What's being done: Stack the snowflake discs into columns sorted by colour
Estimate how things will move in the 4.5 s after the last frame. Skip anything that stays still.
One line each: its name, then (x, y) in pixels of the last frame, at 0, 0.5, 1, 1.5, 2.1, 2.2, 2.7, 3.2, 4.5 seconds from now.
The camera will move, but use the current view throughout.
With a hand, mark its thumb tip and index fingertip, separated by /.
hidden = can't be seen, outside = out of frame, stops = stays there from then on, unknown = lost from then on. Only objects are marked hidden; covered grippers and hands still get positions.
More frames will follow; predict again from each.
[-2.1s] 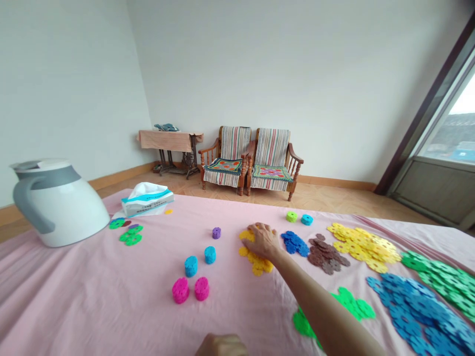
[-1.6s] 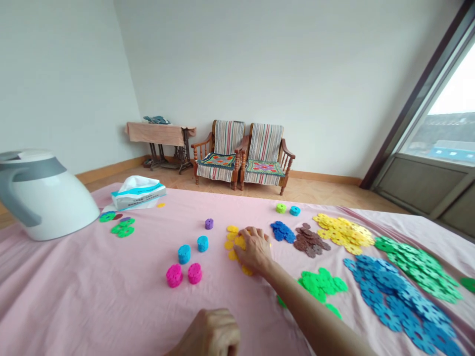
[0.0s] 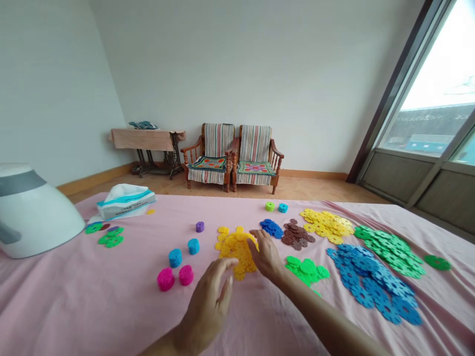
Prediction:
pile of small yellow snowflake discs: (236, 250) (242, 255) (245, 267) (248, 295) (245, 295) (244, 294) (249, 293) (245, 295) (240, 293)
left hand: (227, 278)/(236, 267) (233, 229)/(231, 224) (236, 246)/(241, 246) (232, 285)/(240, 272) (223, 291)/(236, 278) (224, 287)/(234, 274) (238, 286)/(243, 275) (229, 277)/(234, 258) unknown
right hand: (250, 240)/(248, 235) (239, 224)/(235, 222) (239, 238)/(237, 249) (247, 263)/(237, 272) (248, 267)/(241, 266) (250, 255)/(244, 254) (257, 248)/(252, 251) (251, 260)/(244, 258) (224, 233)/(222, 234)

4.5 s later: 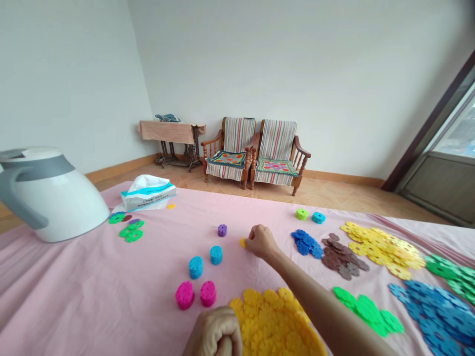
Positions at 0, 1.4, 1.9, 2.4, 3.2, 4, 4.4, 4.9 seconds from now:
yellow snowflake disc: hidden hidden hidden (250, 296) (246, 242) stops
right hand: (250, 239)/(248, 241) (251, 240)/(249, 242) (257, 242)/(252, 244) (258, 308)/(246, 294) (252, 241)/(249, 243) (257, 247)/(251, 240) (257, 245)/(252, 240) (244, 244)/(245, 238)

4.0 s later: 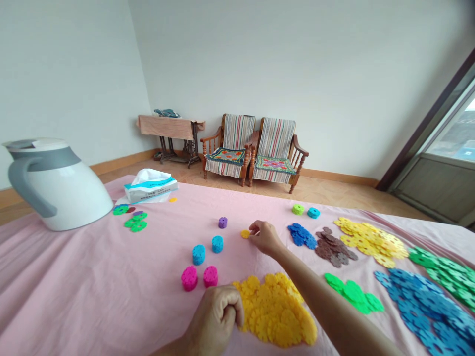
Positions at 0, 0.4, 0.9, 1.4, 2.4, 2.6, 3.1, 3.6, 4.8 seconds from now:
yellow snowflake disc: hidden hidden hidden hidden (259, 277) (262, 276) (244, 226) hidden (252, 232)
left hand: (227, 316)/(241, 330) (225, 318)/(240, 330) (226, 318)/(240, 331) (226, 313)/(239, 326) (254, 281)/(259, 277) (256, 282)/(263, 277) (243, 232)/(244, 228) unknown
right hand: (255, 238)/(250, 231) (256, 236)/(251, 232) (244, 235)/(244, 230) (266, 240)/(265, 237) (290, 260)/(283, 257) (290, 260)/(282, 257) (289, 260)/(282, 259) (289, 260)/(282, 262) (288, 260)/(282, 263)

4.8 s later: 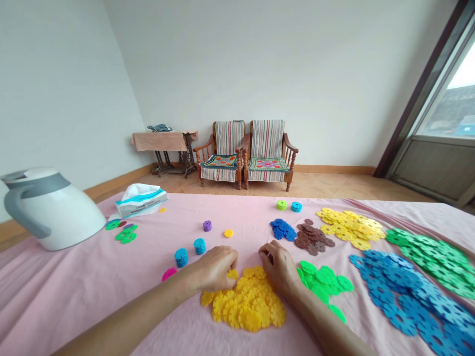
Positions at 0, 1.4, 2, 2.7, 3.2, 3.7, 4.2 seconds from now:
yellow snowflake disc: (232, 274) (229, 231) (229, 231) (229, 232) hidden hidden hidden
yellow snowflake disc: hidden hidden hidden (241, 281) (235, 254) (227, 229) (229, 231)
left hand: (233, 280)/(232, 273) (226, 234)/(229, 231) (234, 247)/(237, 244) (238, 294)/(252, 286) (229, 260)/(238, 258) (227, 234)/(228, 229) (227, 234)/(228, 233)

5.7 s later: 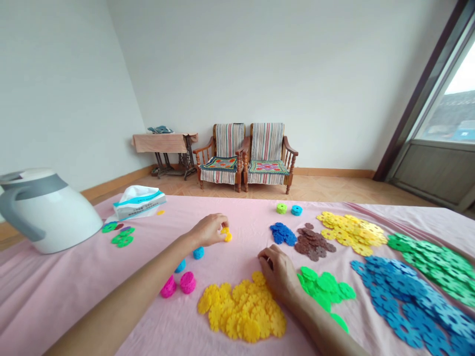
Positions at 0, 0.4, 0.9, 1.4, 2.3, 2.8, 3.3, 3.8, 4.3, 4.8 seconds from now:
yellow snowflake disc: hidden hidden hidden hidden (254, 276) (225, 232) stops
left hand: (225, 237)/(227, 232) (226, 238)/(228, 236) (226, 238)/(228, 236) (226, 237)/(230, 234) (249, 280)/(257, 273) (225, 237)/(226, 233) (225, 238)/(229, 234) (224, 240)/(233, 238) (226, 239)/(234, 235) (234, 299)/(247, 289)
right hand: (264, 260)/(259, 263) (264, 259)/(259, 263) (264, 259)/(259, 263) (264, 259)/(259, 264) (270, 249)/(266, 251) (269, 251)/(264, 253) stops

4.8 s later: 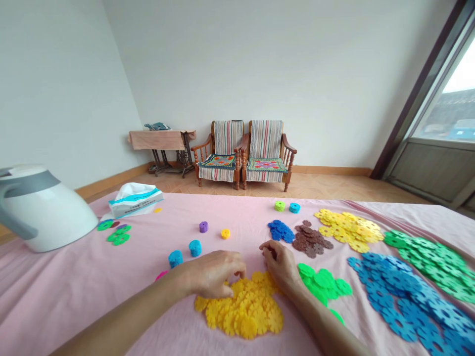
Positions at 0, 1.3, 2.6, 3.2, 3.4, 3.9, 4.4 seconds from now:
yellow snowflake disc: (237, 286) (224, 230) (226, 231) hidden hidden hidden hidden
yellow snowflake disc: hidden hidden (238, 285) (232, 263) (232, 263) (224, 234) (225, 230)
left hand: (232, 296)/(245, 286) (223, 234)/(226, 231) (230, 291)/(246, 288) (229, 271)/(235, 267) (227, 267)/(233, 263) (221, 240)/(224, 235) (223, 234)/(226, 231)

